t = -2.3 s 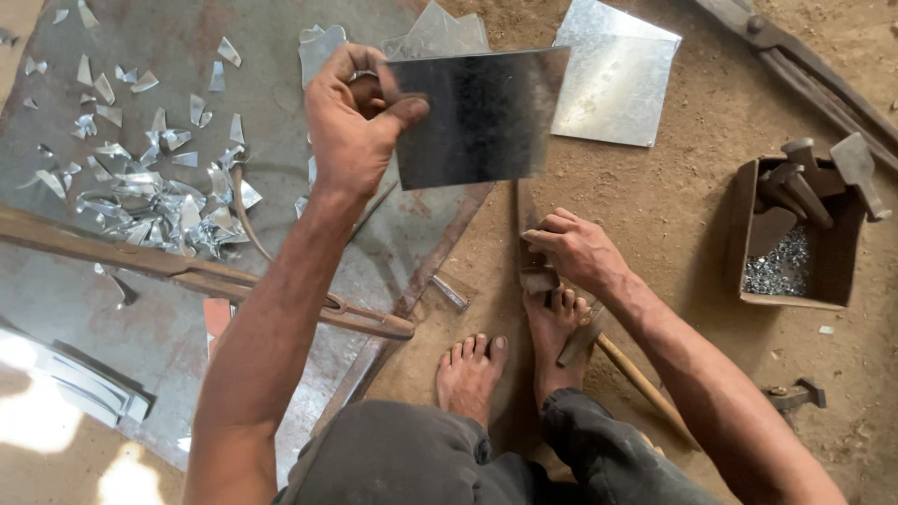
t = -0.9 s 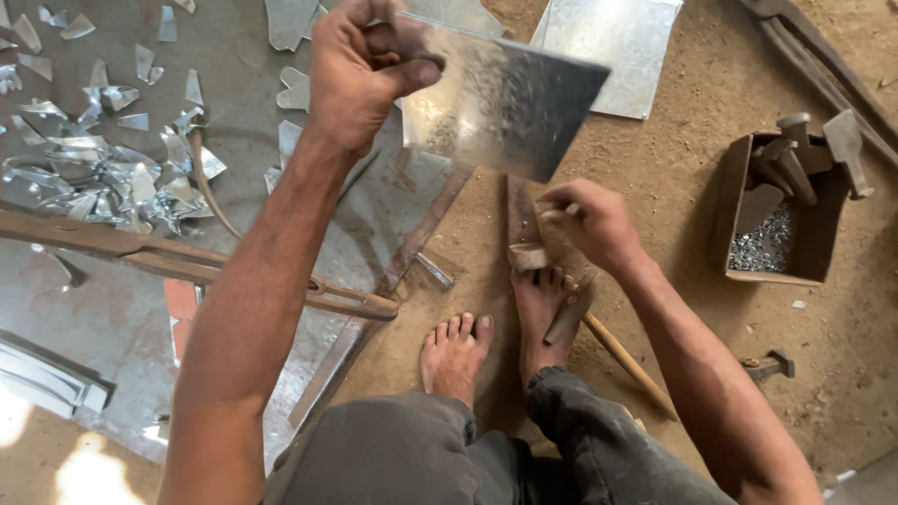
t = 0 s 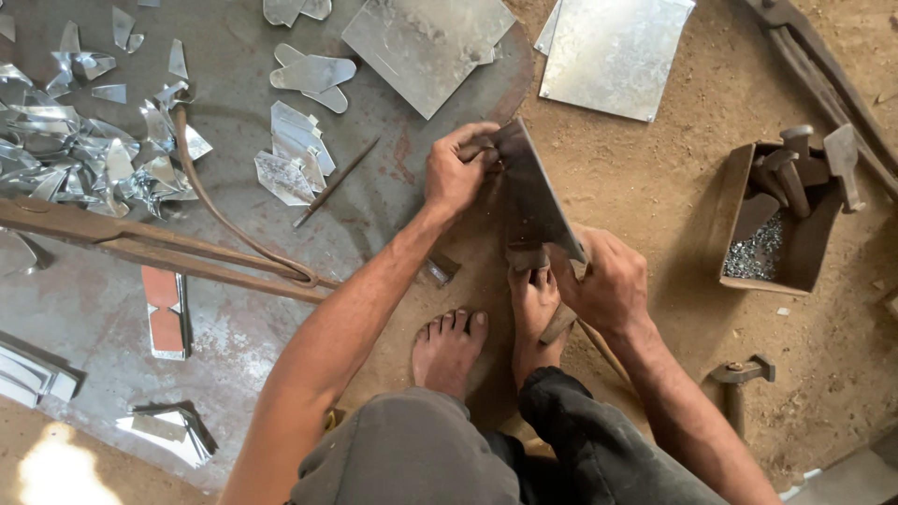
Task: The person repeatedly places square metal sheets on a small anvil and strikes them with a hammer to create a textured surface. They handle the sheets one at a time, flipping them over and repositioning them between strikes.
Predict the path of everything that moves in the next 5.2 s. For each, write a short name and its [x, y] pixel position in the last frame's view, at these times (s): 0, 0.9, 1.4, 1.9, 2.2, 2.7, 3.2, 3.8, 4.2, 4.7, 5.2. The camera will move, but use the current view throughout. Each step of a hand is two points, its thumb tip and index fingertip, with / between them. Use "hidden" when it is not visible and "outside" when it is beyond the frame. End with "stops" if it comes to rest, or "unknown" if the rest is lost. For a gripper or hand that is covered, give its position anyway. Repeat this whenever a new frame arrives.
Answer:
square metal sheet: [536, 189] [553, 149] [552, 147] [551, 147] [551, 147] [551, 147] [551, 147] [551, 147] [551, 147] [573, 168] [599, 218]
wooden-handled hammer: [589, 337] [589, 337] [589, 337] [589, 337] [604, 336] [674, 296] [585, 265] [577, 272] [604, 337] [628, 338] [628, 338]
short steel punch: [438, 269] [436, 275] [511, 177] [533, 208] [532, 219] [531, 212] [520, 219] [514, 172] [474, 207] [419, 271] [419, 271]
left hand: [493, 154]/[493, 125] [429, 256]/[450, 240] [499, 196]/[518, 179] [514, 216]/[536, 211] [511, 220]/[539, 210] [508, 218]/[538, 209] [508, 215]/[536, 204] [519, 178]/[524, 162] [492, 211]/[471, 224] [504, 170]/[532, 95] [509, 216]/[562, 196]
right hand: [552, 246]/[562, 237] [579, 188]/[572, 200] [575, 193]/[572, 206] [596, 259]/[608, 245] [625, 394]/[631, 392] [671, 356]/[667, 362] [608, 336]/[622, 341] [592, 313]/[607, 317] [611, 311]/[611, 296] [582, 217]/[585, 219] [608, 215]/[610, 212]

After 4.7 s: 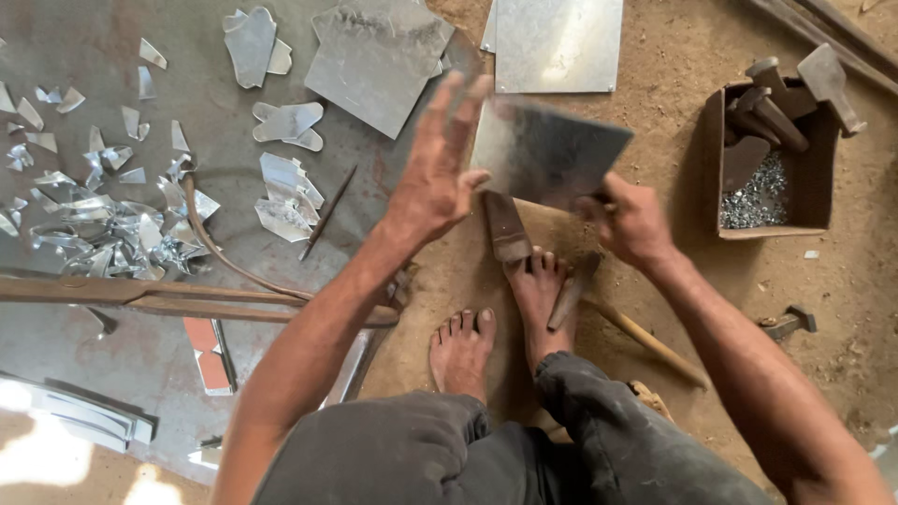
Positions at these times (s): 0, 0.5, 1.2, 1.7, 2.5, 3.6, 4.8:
square metal sheet: [547, 151] [567, 196] [502, 96] [510, 102] [515, 134] [515, 142] [567, 14]
wooden-handled hammer: [612, 320] [612, 320] [612, 320] [612, 320] [612, 320] [612, 320] [587, 243]
short steel punch: [398, 285] [398, 285] [398, 285] [398, 285] [398, 285] [470, 183] [497, 216]
left hand: [477, 168]/[480, 93] [490, 211]/[530, 182] [447, 115]/[440, 72] [452, 119]/[448, 71] [467, 142]/[464, 92] [474, 199]/[487, 180] [498, 211]/[524, 197]
right hand: [579, 196]/[584, 198] [602, 189]/[604, 186] [776, 189]/[780, 196] [746, 180]/[741, 167] [527, 200]/[526, 205] [530, 198]/[529, 207] [652, 311]/[664, 316]

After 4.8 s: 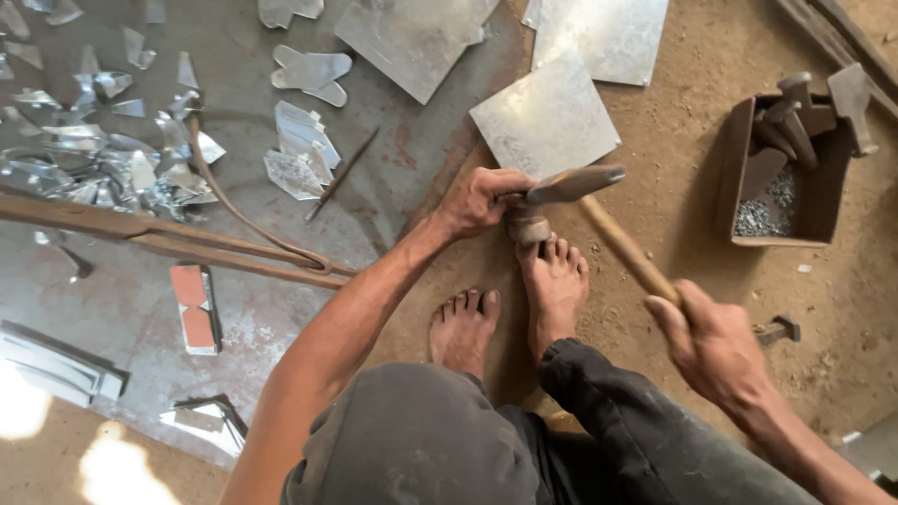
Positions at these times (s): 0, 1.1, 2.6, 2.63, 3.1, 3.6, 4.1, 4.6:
square metal sheet: [414, 32] [414, 32] [414, 32] [414, 32] [414, 32] [419, 29] [416, 11] [560, 176]
wooden-handled hammer: [610, 231] [726, 353] [592, 295] stops
short steel punch: [516, 198] [507, 153] hidden hidden hidden [429, 280] stops
left hand: [510, 196]/[539, 184] [511, 159]/[518, 143] [577, 274]/[589, 260] [562, 267]/[570, 254] [550, 287]/[563, 278] [377, 44]/[330, 23] [355, 28]/[350, 15] [512, 106]/[542, 104]
right hand: [655, 307]/[665, 314] [556, 265]/[549, 233] [731, 185]/[748, 178] [721, 190]/[741, 178] [707, 221]/[745, 203] [766, 219]/[783, 210] [523, 206]/[517, 198] [561, 208]/[561, 199]

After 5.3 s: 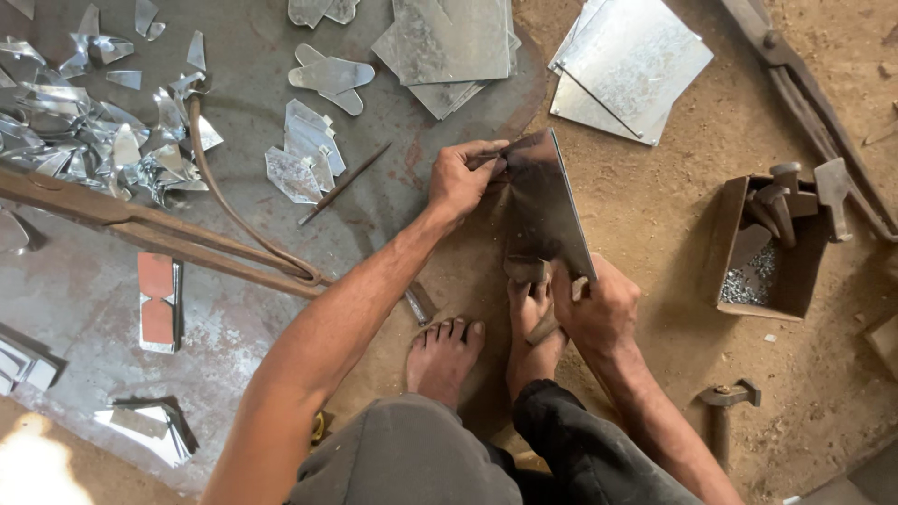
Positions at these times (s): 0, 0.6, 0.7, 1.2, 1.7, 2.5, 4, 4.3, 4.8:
square metal sheet: [550, 203] [551, 195] [571, 171] [552, 168] stops
wooden-handled hammer: [558, 334] [558, 334] [558, 334] [558, 334] [558, 334] [694, 362] [566, 282] [727, 441] [593, 341]
short steel punch: [418, 303] [418, 303] [418, 303] [466, 255] [521, 201] [524, 236] [509, 187] [512, 189] [469, 239]
left hand: [501, 159]/[508, 140] [496, 154]/[504, 130] [493, 151]/[480, 102] [429, 320]/[437, 308] [516, 215]/[535, 198] [498, 235]/[532, 228] [513, 192]/[520, 176] [511, 197]/[520, 185] [486, 245]/[463, 247]
right hand: [559, 264]/[566, 258] [563, 251]/[567, 260] [575, 234]/[570, 246] [568, 218]/[564, 228] [565, 217]/[563, 226] [651, 405]/[638, 401] [600, 341]/[603, 337] [604, 354]/[613, 356] [600, 374]/[606, 356]

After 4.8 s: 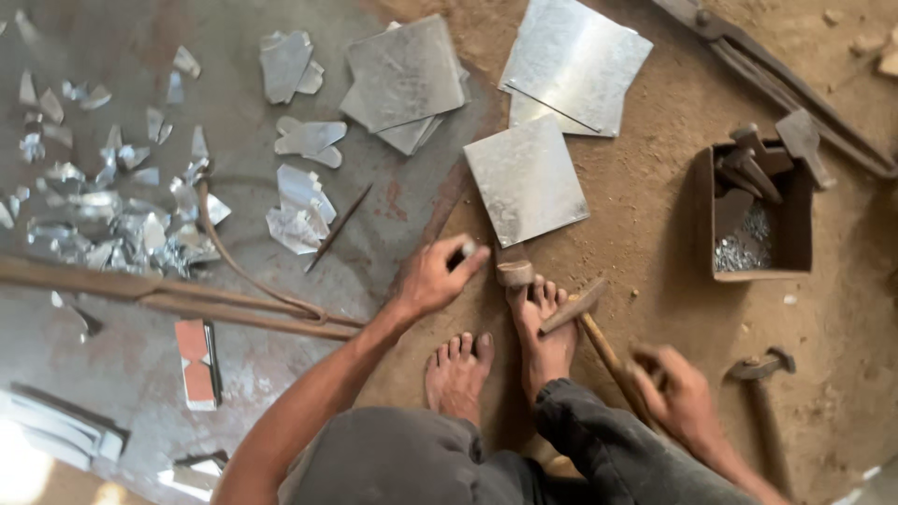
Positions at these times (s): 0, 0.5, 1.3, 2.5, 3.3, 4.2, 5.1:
square metal sheet: [526, 181] [531, 180] [582, 222] [495, 129] [532, 176] stops
wooden-handled hammer: [596, 339] [596, 339] [596, 339] [596, 339] [596, 339] [596, 339] [740, 370]
short steel punch: [462, 254] [396, 315] [396, 315] [396, 315] [396, 315] [492, 204] [509, 240]
left hand: [484, 258]/[464, 263] [479, 193]/[488, 134] [488, 236]/[527, 212] [438, 167]/[424, 129] [461, 204]/[452, 141] [490, 226]/[505, 206] [502, 248]/[524, 241]
right hand: [624, 365]/[627, 346] [529, 230]/[535, 238] [596, 229]/[594, 215] [714, 248]/[709, 241] [525, 237]/[524, 244] [525, 239]/[526, 247] [639, 381]/[643, 368]

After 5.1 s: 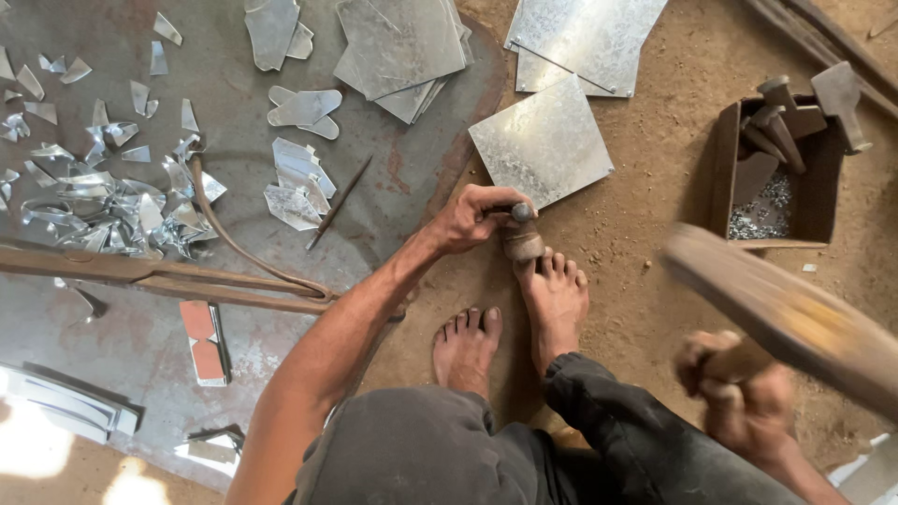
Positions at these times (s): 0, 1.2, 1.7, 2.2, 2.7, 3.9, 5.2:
square metal sheet: [542, 143] [542, 143] [542, 143] [534, 154] [593, 24] stops
square metal sheet: [401, 42] [401, 42] [401, 42] [401, 42] [401, 42] [386, 50] [532, 182]
wooden-handled hammer: [758, 344] [581, 247] [628, 297] [604, 319] stops
short steel punch: [516, 213] [496, 177] [497, 177] [494, 186] [465, 273] [416, 293] [416, 293]
left hand: [509, 221]/[532, 213] [504, 180]/[508, 164] [500, 183]/[505, 172] [487, 191]/[495, 182] [475, 276]/[462, 261] [324, 42]/[331, 13] [501, 154]/[509, 99]
right hand: [650, 354]/[653, 340] [633, 316]/[643, 325] [656, 346]/[669, 354] [580, 174]/[601, 151] [736, 138]/[735, 134] [765, 199]/[764, 197] [535, 215]/[544, 216]

